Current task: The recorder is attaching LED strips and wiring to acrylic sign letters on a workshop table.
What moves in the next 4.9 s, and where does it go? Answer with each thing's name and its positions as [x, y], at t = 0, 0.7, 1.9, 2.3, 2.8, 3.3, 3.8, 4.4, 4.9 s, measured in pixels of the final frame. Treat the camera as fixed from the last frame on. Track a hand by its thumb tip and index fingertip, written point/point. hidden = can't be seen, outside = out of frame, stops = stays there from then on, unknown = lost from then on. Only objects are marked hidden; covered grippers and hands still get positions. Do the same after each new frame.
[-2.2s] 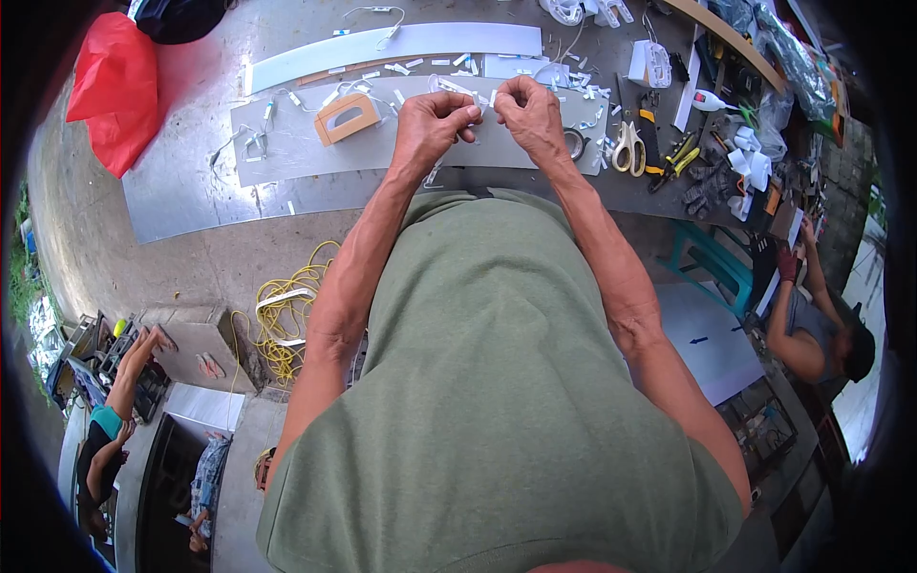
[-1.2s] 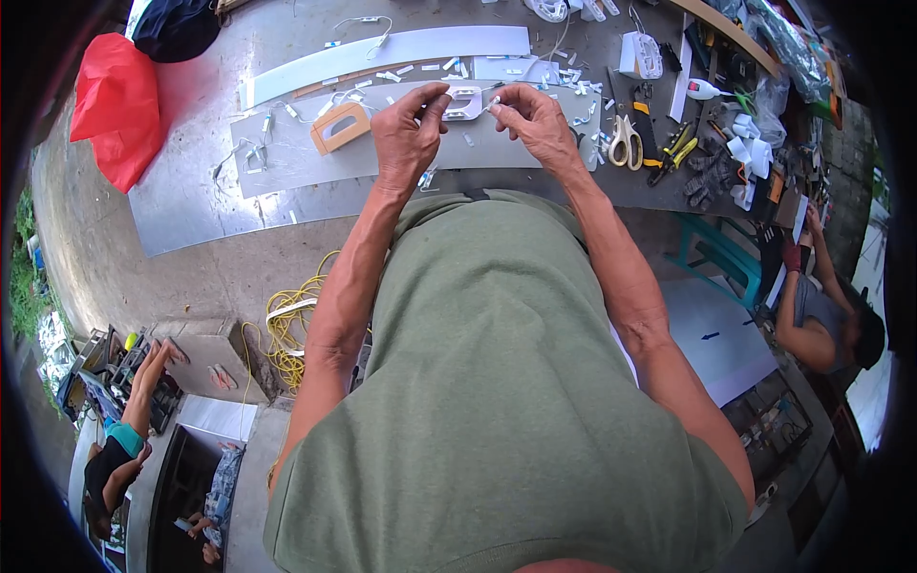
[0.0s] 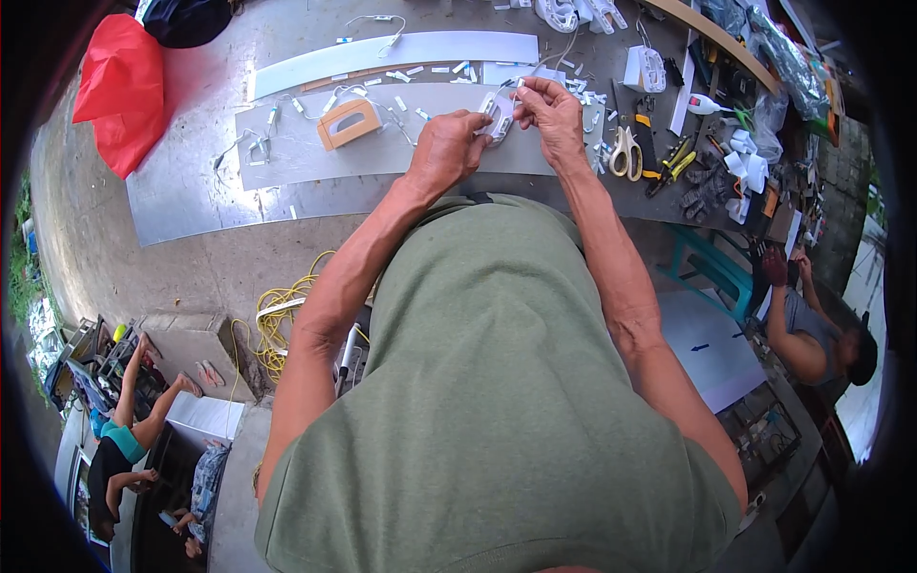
white acrylic letter with LED strip and wire lead: [496, 116] [481, 132] [490, 133] [492, 146] stops
left hand: [485, 138]/[488, 118] [482, 110]/[496, 99] [486, 122]/[491, 98] [481, 130]/[475, 107] [483, 132]/[483, 109] [483, 127]/[488, 112] stops
right hand: [521, 90]/[520, 83] [498, 104]/[497, 92] [507, 114]/[507, 110] [506, 122]/[505, 119] [500, 125]/[503, 122] [499, 123]/[501, 120] [501, 123]/[501, 120] [501, 129]/[505, 114] [500, 133]/[502, 124]

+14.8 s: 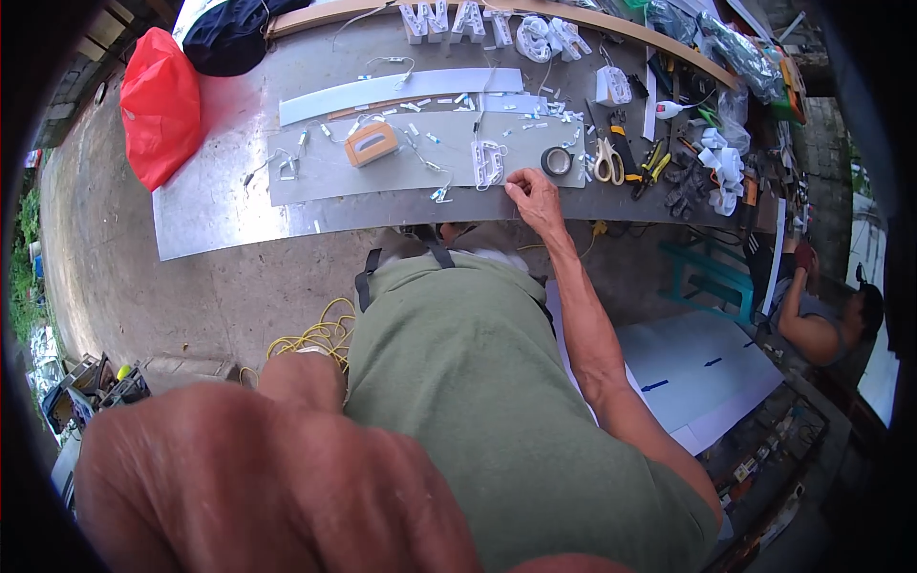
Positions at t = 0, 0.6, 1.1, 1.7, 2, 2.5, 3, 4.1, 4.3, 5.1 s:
white acrylic letter with LED strip and wire lead: [487, 163] [487, 163] [488, 165] [493, 162] [499, 153] [503, 144] [509, 148] [508, 136] [507, 138] [518, 139]
left hand: outside outside [481, 135]/[477, 121] [483, 171]/[470, 156] [497, 162]/[493, 159] [501, 162]/[494, 153] [504, 161]/[500, 152] [499, 149]/[497, 147] [499, 150]/[501, 143] [511, 148]/[513, 142]
right hand: [510, 186]/[512, 182] [516, 175]/[519, 175] [491, 154]/[500, 141] [503, 152]/[501, 144] [516, 146]/[514, 140] [512, 159]/[514, 151] [513, 157]/[514, 160] [511, 151]/[513, 146] [510, 145]/[514, 143] [530, 146]/[523, 136]

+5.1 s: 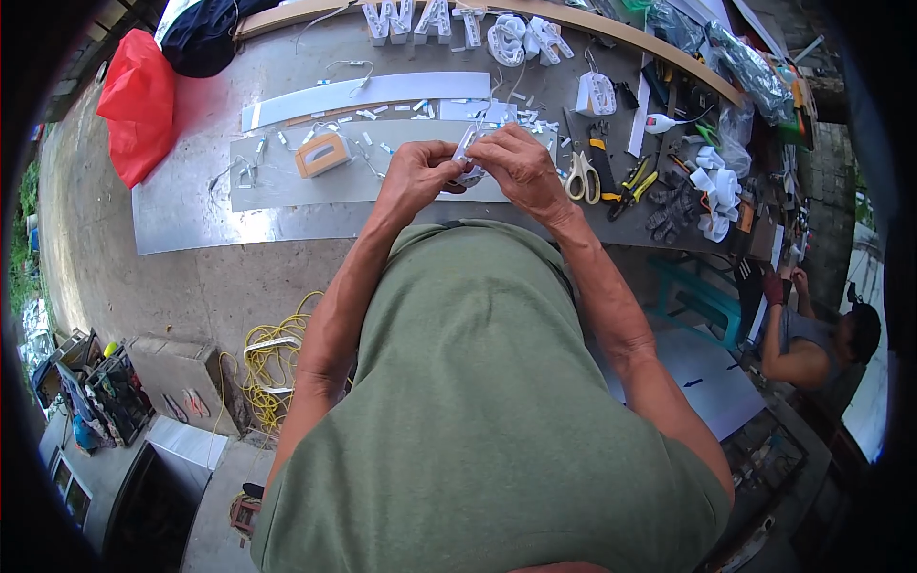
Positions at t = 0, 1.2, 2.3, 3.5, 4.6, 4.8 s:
right hand: [483, 161]/[474, 149] [476, 169]/[474, 160] [493, 163]/[493, 143] [498, 144]/[492, 139] [487, 163]/[486, 156] [483, 152]/[486, 152]

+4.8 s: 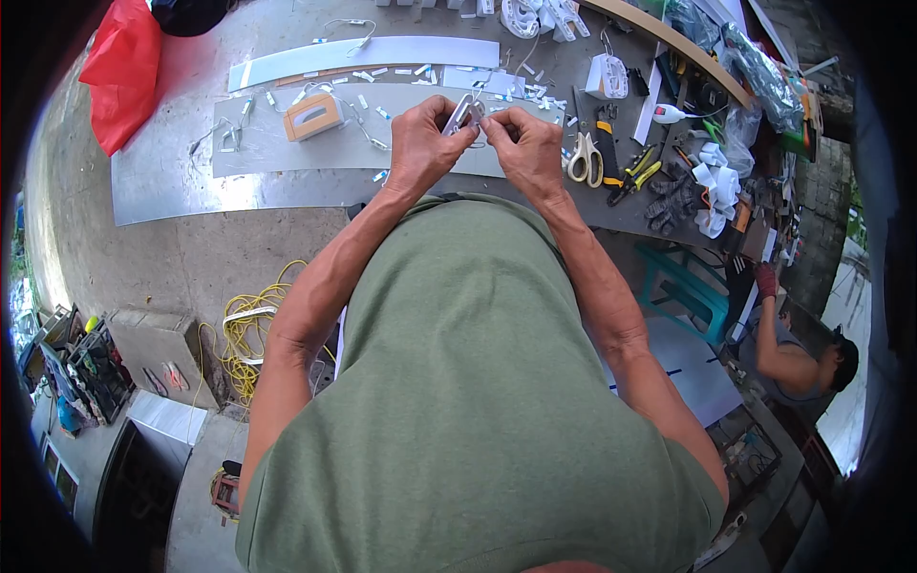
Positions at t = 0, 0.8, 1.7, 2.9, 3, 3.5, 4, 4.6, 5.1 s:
left hand: [476, 127]/[462, 123] [476, 136]/[469, 128] [479, 146]/[471, 135] stops
right hand: [487, 124]/[490, 124] [499, 133]/[487, 122] [488, 135]/[489, 129] [502, 156]/[492, 148] [495, 154]/[493, 149] [492, 147]/[487, 143] [490, 149]/[491, 144] [491, 148]/[492, 156] [494, 158]/[496, 144]

